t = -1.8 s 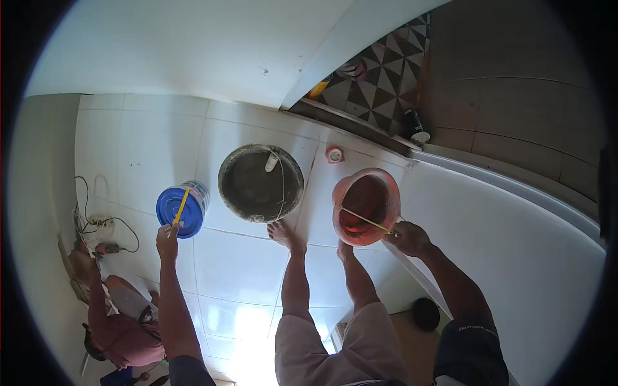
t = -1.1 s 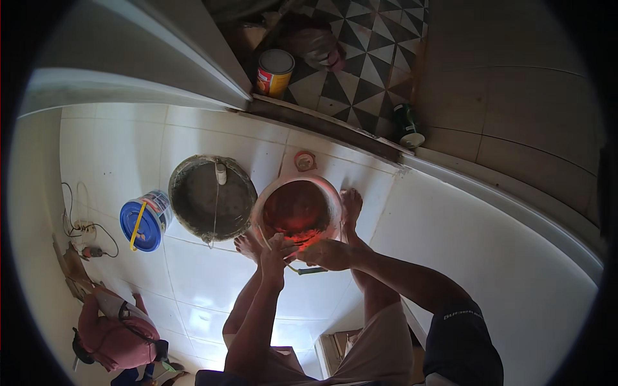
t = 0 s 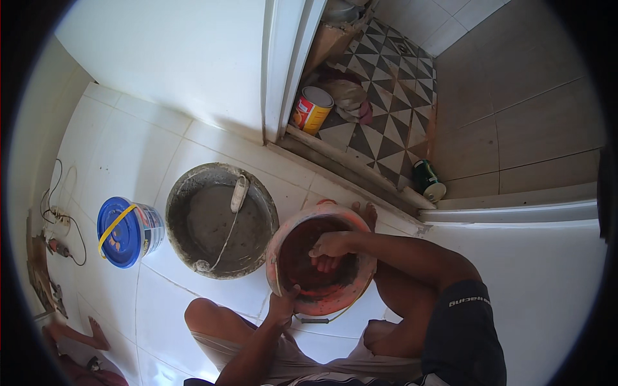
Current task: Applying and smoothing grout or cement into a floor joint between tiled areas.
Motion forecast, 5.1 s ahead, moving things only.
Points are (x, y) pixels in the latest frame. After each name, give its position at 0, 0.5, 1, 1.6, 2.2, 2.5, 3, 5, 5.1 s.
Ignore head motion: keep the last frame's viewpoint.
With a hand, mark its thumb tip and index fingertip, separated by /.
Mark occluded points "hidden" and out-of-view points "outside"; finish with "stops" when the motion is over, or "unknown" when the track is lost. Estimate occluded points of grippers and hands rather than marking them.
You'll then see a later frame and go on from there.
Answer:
orange plastic bucket: (321, 261) (318, 267) (320, 265) (317, 267) (319, 264) (318, 262) (316, 258) (334, 247) (334, 247)
right hand: (309, 253)/(317, 264) (313, 219)/(317, 236) (323, 147)/(317, 158) (300, 252)/(307, 253) (283, 136)/(279, 141) (332, 204)/(325, 215) (306, 260)/(313, 262) (403, 212)/(403, 216) (395, 215)/(393, 219)

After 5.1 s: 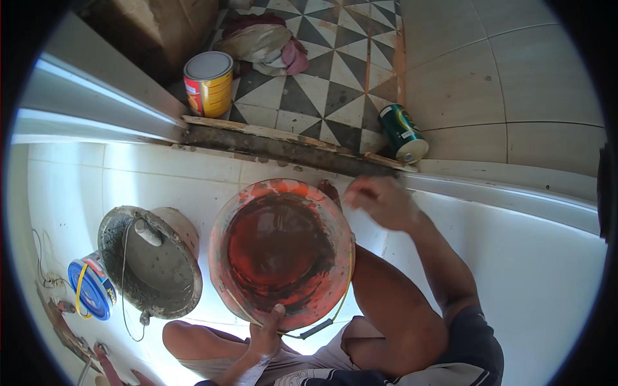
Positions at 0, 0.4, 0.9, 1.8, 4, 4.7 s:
right hand: (354, 201)/(355, 203) (275, 243)/(289, 248) (341, 165)/(344, 168) (280, 153)/(284, 168) (189, 124)/(192, 131) (249, 241)/(254, 227)

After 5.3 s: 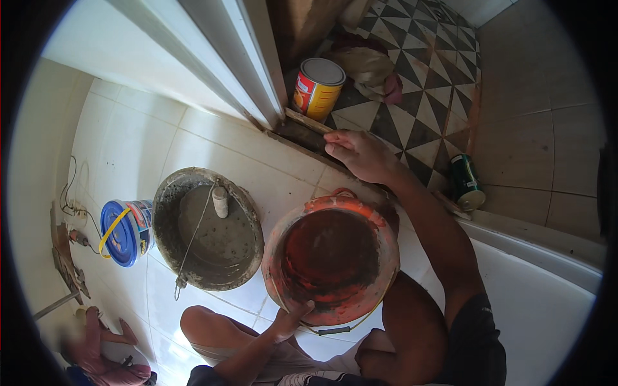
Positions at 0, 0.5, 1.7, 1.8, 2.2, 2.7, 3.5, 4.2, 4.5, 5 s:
orange plastic bucket: (331, 261) (334, 271) (106, 204) (106, 199) (96, 163) (129, 162) (139, 158) stops
long thin wooden strip: (343, 171) (343, 171) (366, 183) (366, 181) (362, 180) (363, 181) (371, 185) (374, 186) (373, 187) (371, 192)
left hand: (310, 302)/(313, 296) (298, 323)/(301, 305) (96, 257)/(114, 239) (94, 248)/(113, 230) (83, 207)/(102, 193) (118, 191)/(134, 182) (211, 236)/(202, 205) (330, 171)/(327, 170) (329, 171)/(322, 167) (318, 168)/(320, 169)
right hand: (332, 142)/(329, 147) (427, 196)/(427, 194) (359, 191)/(365, 186) (362, 190)/(367, 188) (363, 193)/(371, 191) (367, 193)/(373, 190) (357, 192)/(367, 187) (389, 208)/(399, 199) (391, 208)/(399, 197) (387, 210)/(392, 200)

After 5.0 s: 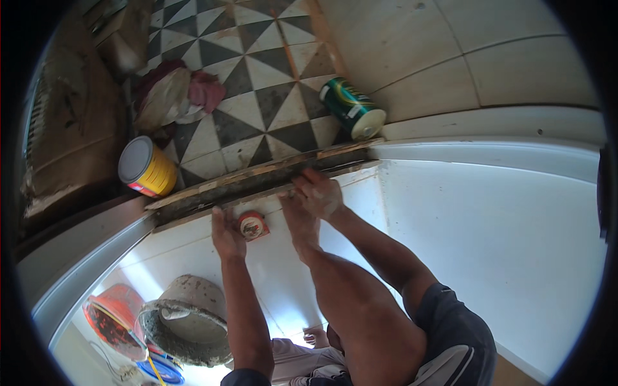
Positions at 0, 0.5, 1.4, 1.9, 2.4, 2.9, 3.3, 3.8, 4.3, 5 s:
gray cement-coated bucket: (186, 324) (186, 324) (186, 324) (186, 324) (186, 324) (186, 324) (186, 324) (186, 324) (186, 324) (199, 300)
trowel with pale handle: (175, 313) (175, 313) (175, 313) (175, 313) (175, 313) (175, 313) (175, 313) (175, 313) (175, 313) (194, 305)
long thin wooden strip: (266, 195) (260, 195) (262, 194) (246, 200) (249, 198) (257, 196) (265, 194) (258, 196) (194, 243) (194, 243)
left hand: (213, 211)/(221, 203) (218, 210)/(220, 205) (218, 209)/(220, 203) (230, 203)/(235, 201) (230, 204)/(233, 201) (226, 208)/(227, 204) (220, 209)/(222, 205) (223, 208)/(226, 207) (247, 278)/(228, 263) (180, 346)/(173, 331)
right hand: (298, 191)/(295, 178) (299, 190)/(298, 179) (300, 189)/(301, 179) (305, 184)/(308, 172) (305, 186)/(308, 172) (303, 191)/(305, 178) (303, 192)/(307, 180) (308, 193)/(311, 182) (301, 201)/(301, 190) (188, 304)/(184, 298)

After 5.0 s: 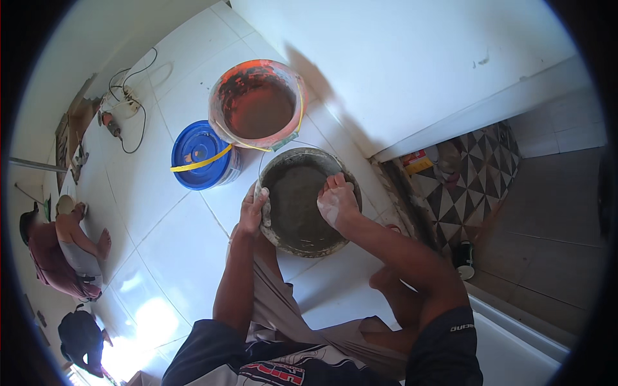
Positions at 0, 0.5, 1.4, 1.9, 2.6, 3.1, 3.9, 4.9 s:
gray cement-coated bucket: (308, 203) (334, 202) (328, 202) (333, 205) (337, 203) (347, 201) (341, 209) (340, 207)
trowel with pale handle: (348, 208) (355, 219) (355, 221) (354, 216) (359, 216) (370, 216) (393, 202) (377, 227)
left hand: (266, 189)/(268, 177) (308, 189)/(303, 168) (298, 192)/(293, 178) (308, 198)/(298, 184) (312, 193)/(302, 181) (328, 197)/(310, 181) (328, 216)/(306, 193) (330, 214)/(312, 191)
right hand: (328, 198)/(327, 192) (369, 229)/(374, 225) (384, 262)/(383, 238) (383, 244)/(384, 233) (386, 248)/(390, 235) (397, 246)/(400, 232) (403, 233)/(411, 222) (382, 258)/(377, 249)

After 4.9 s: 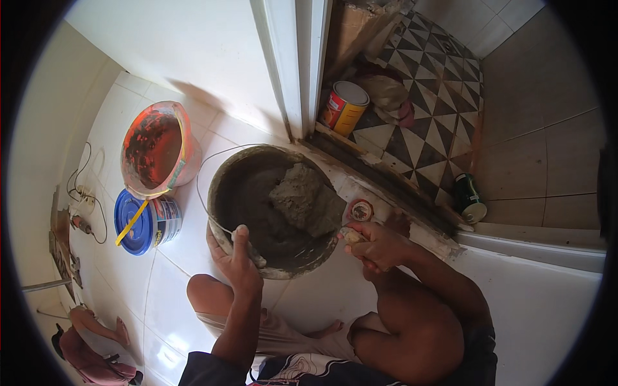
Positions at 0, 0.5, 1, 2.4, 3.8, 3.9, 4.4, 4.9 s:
gray cement-coated bucket: (273, 211) (257, 218) (252, 227) stops
trowel with pale handle: (325, 214) (336, 199) (357, 145) (345, 154) (365, 162) (358, 156) (348, 151) (343, 149)
left hand: (243, 228)/(221, 211) (213, 239)/(205, 225) (206, 249)/(205, 235) stops
right hand: (345, 250)/(339, 240) (361, 238)/(352, 229) (366, 189)/(374, 165) (361, 195)/(365, 171) (380, 201)/(386, 177) (373, 197)/(378, 173) (363, 193)/(367, 171) (356, 189)/(361, 172)

